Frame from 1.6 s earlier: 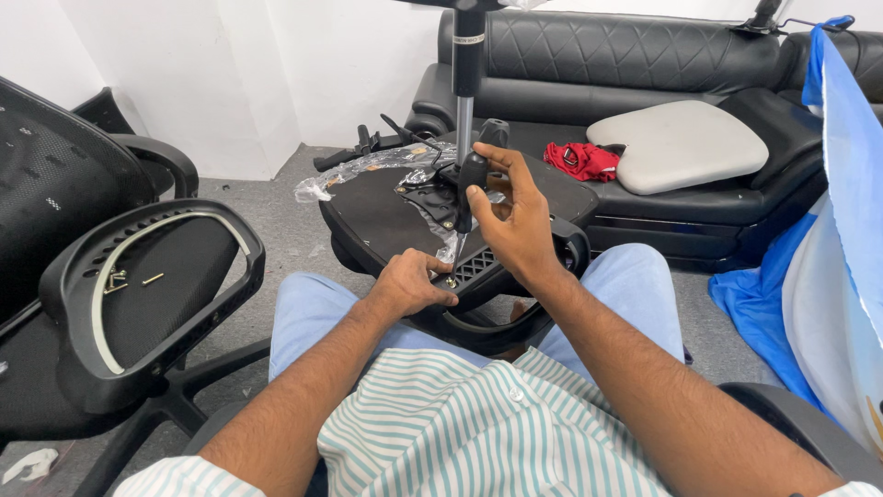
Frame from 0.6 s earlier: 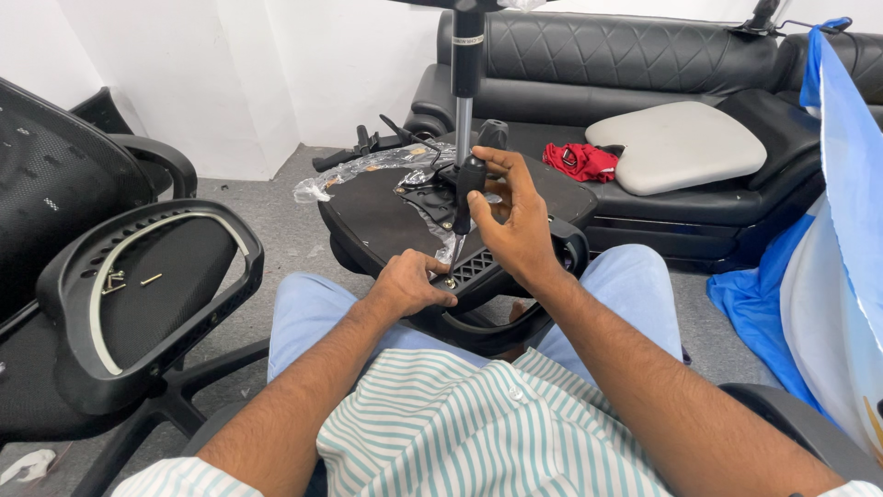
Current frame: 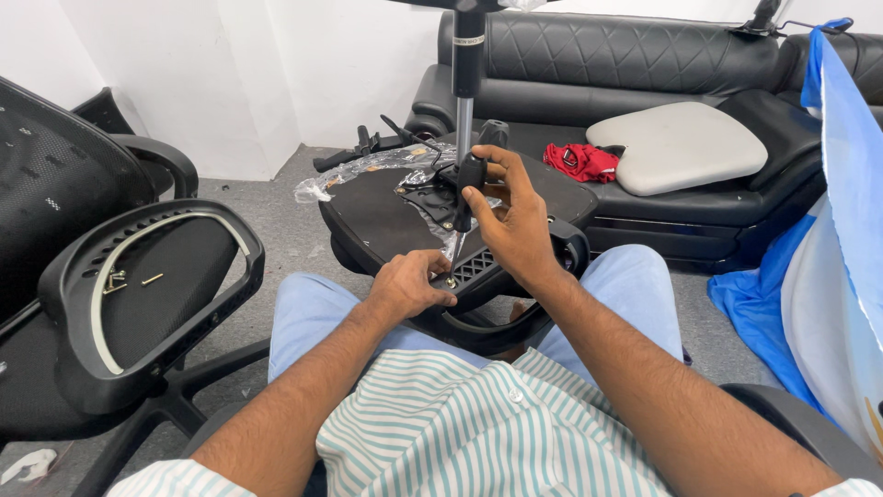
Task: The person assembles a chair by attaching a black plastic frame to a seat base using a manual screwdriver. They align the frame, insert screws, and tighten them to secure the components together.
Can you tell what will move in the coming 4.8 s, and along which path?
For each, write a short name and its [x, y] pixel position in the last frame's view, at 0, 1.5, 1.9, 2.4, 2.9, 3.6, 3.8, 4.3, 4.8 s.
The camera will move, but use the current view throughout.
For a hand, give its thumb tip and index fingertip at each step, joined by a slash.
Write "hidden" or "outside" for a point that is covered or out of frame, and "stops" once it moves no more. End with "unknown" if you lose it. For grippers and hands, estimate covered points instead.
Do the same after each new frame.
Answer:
right hand: [469, 192]/[478, 150] [472, 190]/[477, 150] [456, 194]/[474, 156] [456, 193]/[472, 155] [452, 199]/[469, 157] [459, 200]/[470, 160] stops

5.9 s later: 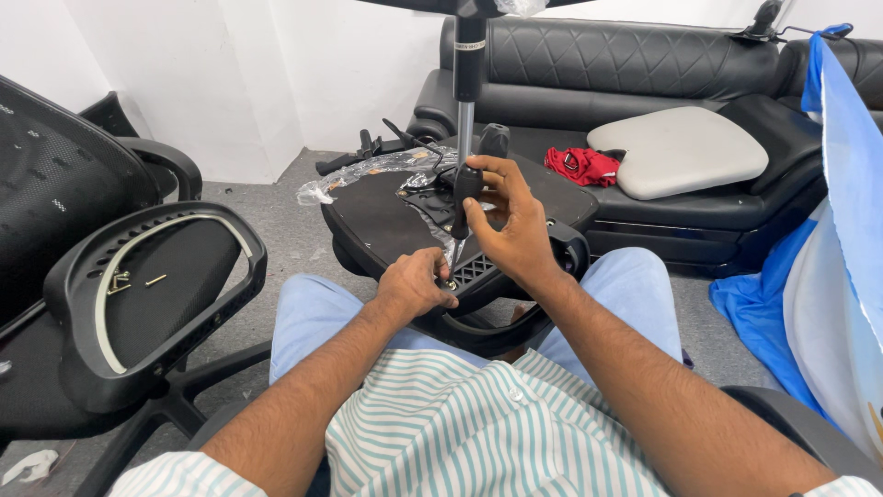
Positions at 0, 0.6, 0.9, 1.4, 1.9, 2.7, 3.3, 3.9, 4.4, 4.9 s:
right hand: [468, 205]/[471, 162] [468, 201]/[469, 157] [449, 207]/[458, 163] [458, 206]/[469, 161] [457, 207]/[468, 160] [475, 198]/[481, 163] [474, 202]/[472, 165] [473, 204]/[460, 164] [456, 206]/[460, 166] [472, 205]/[470, 154]

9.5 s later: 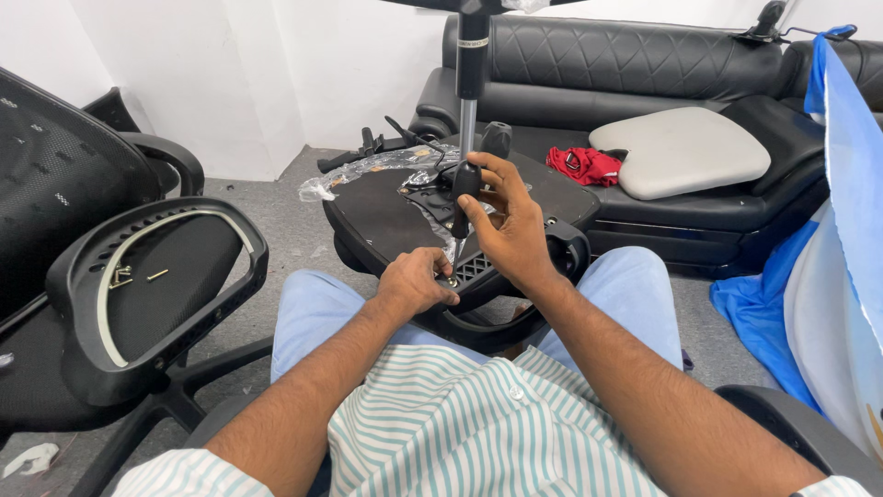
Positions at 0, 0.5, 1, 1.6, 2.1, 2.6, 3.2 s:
right hand: [463, 201]/[473, 157] [465, 204]/[466, 158] [448, 204]/[459, 162] [454, 202]/[460, 161] [446, 204]/[456, 164] [461, 209]/[462, 159] [456, 205]/[460, 156]

